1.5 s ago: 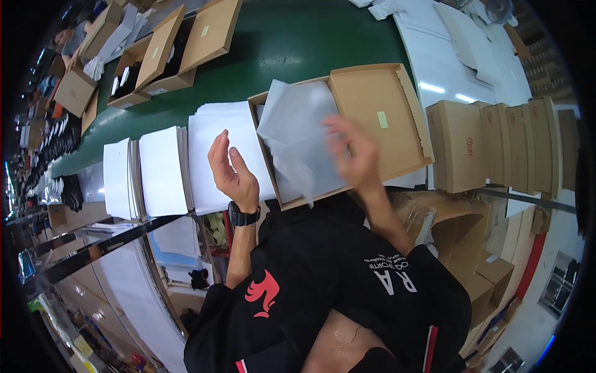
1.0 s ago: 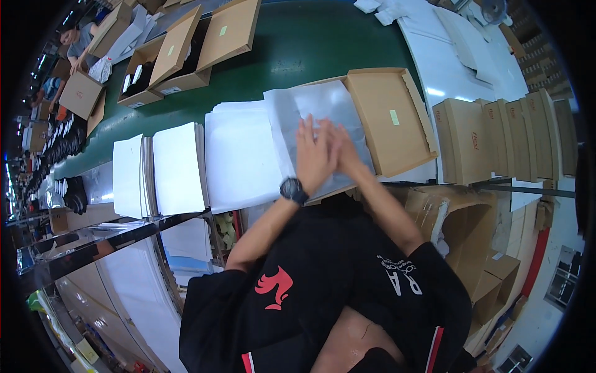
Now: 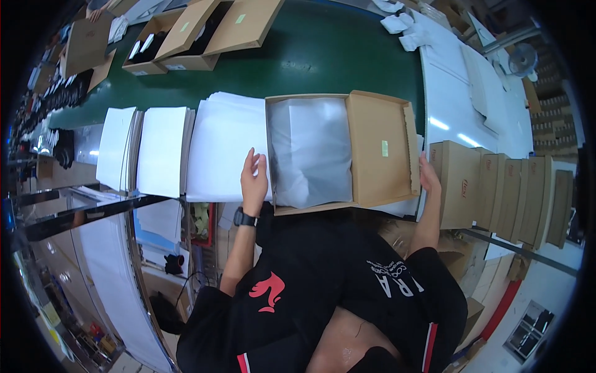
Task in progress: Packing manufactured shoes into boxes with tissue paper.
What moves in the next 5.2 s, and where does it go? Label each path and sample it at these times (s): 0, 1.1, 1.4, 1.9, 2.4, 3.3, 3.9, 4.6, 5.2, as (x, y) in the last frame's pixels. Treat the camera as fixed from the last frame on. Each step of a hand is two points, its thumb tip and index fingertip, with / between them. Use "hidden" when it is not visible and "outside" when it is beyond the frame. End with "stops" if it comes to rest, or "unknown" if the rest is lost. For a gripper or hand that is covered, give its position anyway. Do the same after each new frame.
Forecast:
brown cardboard shoe box: (335, 152) (310, 156) (304, 160) (353, 159) (464, 178) (564, 217) (557, 201) stops
brown cardboard shoe box: (210, 39) (210, 39) (210, 39) (210, 39) (210, 39) (210, 39) (210, 39) (223, 38) (338, 116)
black ankle boot: hidden hidden hidden hidden hidden hidden hidden (221, 32) (331, 118)
black ankle boot: hidden hidden hidden hidden hidden hidden hidden (209, 44) (304, 116)
left hand: (261, 158)/(255, 150) (266, 146)/(276, 145) (269, 169)/(271, 165) (294, 125)/(311, 139) (430, 137)/(423, 150) (496, 184)/(516, 154) (334, 188)/(336, 175) (238, 263)/(235, 258) (243, 213)/(246, 207)
right hand: (423, 152)/(423, 153) (353, 166)/(354, 165) (356, 172)/(337, 171) (435, 210)/(417, 185) (387, 229)/(388, 222) (556, 266)/(553, 256) (535, 214)/(532, 208) (283, 24)/(286, 26) (442, 152)/(433, 147)

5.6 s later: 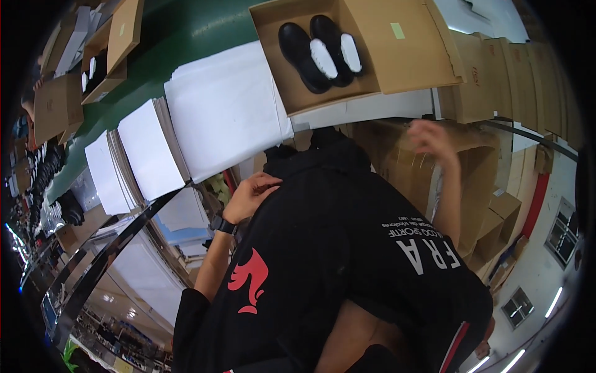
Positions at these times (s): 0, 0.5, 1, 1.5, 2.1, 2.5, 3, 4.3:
left hand: (278, 190)/(282, 181) (251, 173)/(254, 177) (249, 166)/(251, 169) (250, 208)/(258, 206) (255, 221)/(260, 221) (261, 225)/(263, 225) (242, 189)/(249, 188) (291, 189)/(293, 188)
right hand: (416, 128)/(413, 126) (361, 153)/(362, 156) (373, 132)/(375, 136) (377, 181)/(368, 178) (367, 205)/(360, 199) (367, 220)/(370, 222) (375, 165)/(378, 171) (337, 174)/(337, 171)

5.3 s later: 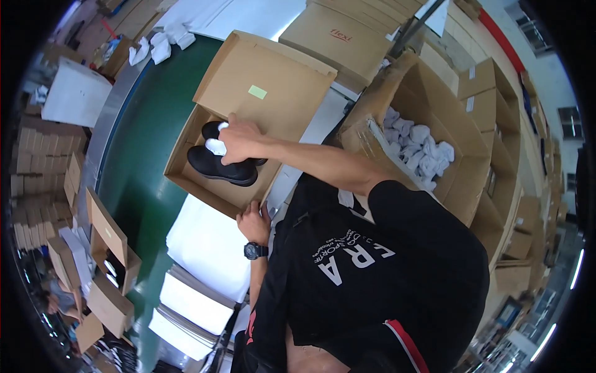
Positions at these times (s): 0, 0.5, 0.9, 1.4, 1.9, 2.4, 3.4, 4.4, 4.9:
brown cardboard shoe box: (237, 140) (188, 162) (128, 177) (174, 212) (228, 166) (225, 230) (231, 169) stops
black ankle boot: (228, 138) (370, 57) (381, 64) (308, 103) hidden hidden hidden hidden hidden
black ankle boot: (222, 165) (312, 66) (329, 70) (308, 121) hidden hidden hidden hidden hidden
white tissue paper sheet: outside outside outside outside outside outside (223, 279) (276, 133) (264, 131)
left hand: (264, 204)/(258, 207) (174, 206)/(171, 209) (99, 242)/(106, 238) (186, 227)/(172, 235) (270, 219)/(262, 218) (231, 372)/outside (218, 321)/(202, 333) (168, 164)/(155, 166) (177, 168)/(161, 161)
right hand: (228, 162)/(229, 146) (406, 95)/(387, 77) (401, 103)/(389, 93) (319, 105)/(322, 87) (258, 215)/(241, 200) (234, 257)/(218, 255) (186, 141)/(184, 137) (350, 11)/(351, 9) (329, 21)/(331, 11)

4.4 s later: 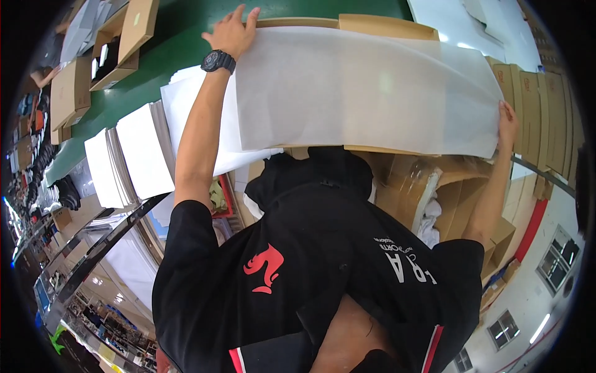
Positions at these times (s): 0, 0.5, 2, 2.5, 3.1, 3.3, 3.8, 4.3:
brown cardboard shoe box: (335, 89) (335, 89) (335, 89) (335, 89) (335, 89) (335, 89) (335, 89) (320, 90)
white tissue paper sheet: (363, 93) (362, 83) (329, 83) (327, 85) (335, 81) (337, 77) (329, 78) (331, 85)
left hand: (260, 15)/(244, 5) (265, 26)/(258, 6) (268, 98)/(231, 86) (269, 103)/(235, 90) (293, 105)/(281, 79) (300, 111)/(286, 75) (285, 91)/(280, 53) (219, 104)/(208, 90)
right hand: (503, 103)/(503, 102) (490, 92)/(498, 90) (237, 32)/(243, 31) (242, 31)/(246, 27) (298, 60)/(297, 52) (314, 75)/(308, 57) (305, 104)/(303, 78) (444, 114)/(438, 113)

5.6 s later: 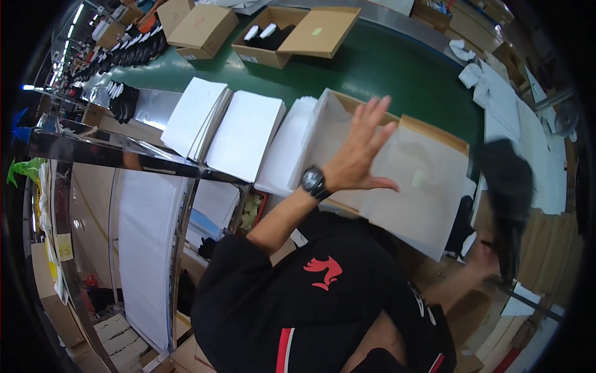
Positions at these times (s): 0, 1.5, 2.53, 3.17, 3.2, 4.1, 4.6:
brown cardboard shoe box: (368, 163) (376, 176) (366, 180) (394, 166) stops
black ankle boot: (508, 200) (367, 139) stops
white tissue paper sheet: (386, 173) (386, 173) (386, 173) (386, 173) (386, 173) (386, 173) (417, 173)
crumpled white paper wad: (484, 95) (484, 95) (479, 101) (388, 164) (381, 167) (348, 187) (345, 189)
left hand: (391, 175)/(382, 106) (340, 173)/(329, 139) (340, 171)/(321, 138) (367, 134)/(391, 151) (364, 137)/(389, 152) (338, 183)/(337, 173) (331, 162)/(329, 157)
right hand: (508, 240)/(507, 232) (453, 90)/(459, 90) (473, 115)/(477, 107) (402, 173)/(406, 145) (392, 174)/(397, 145) (359, 198)/(357, 181) (345, 195)/(345, 188)

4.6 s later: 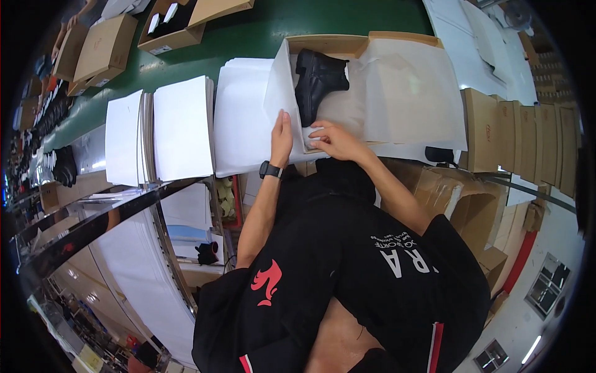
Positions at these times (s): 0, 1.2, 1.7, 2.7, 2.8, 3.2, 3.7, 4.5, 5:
black ankle boot: (441, 156) (441, 156) (441, 156) (444, 151) (440, 144) (507, 182) (523, 147) (457, 115) (351, 114)
white card sheet: (183, 129) (183, 129) (183, 129) (183, 129) (183, 129) (183, 129) (186, 126) (316, 99) (327, 82)
left hand: (287, 115)/(282, 110) (351, 86)/(353, 79) (340, 89)/(333, 77) (360, 163)/(360, 138) (353, 161)/(358, 141) (331, 159)/(343, 141) (191, 123)/(164, 130) (286, 96)/(275, 94) (313, 100)/(309, 97)
right hand: (315, 143)/(312, 136) (320, 138)/(332, 122) (328, 168)/(336, 153) (432, 152)/(441, 163) (433, 149)/(440, 159) (498, 188)/(500, 184) (502, 189)/(510, 142) (456, 177)/(436, 117) (347, 153)/(358, 114)

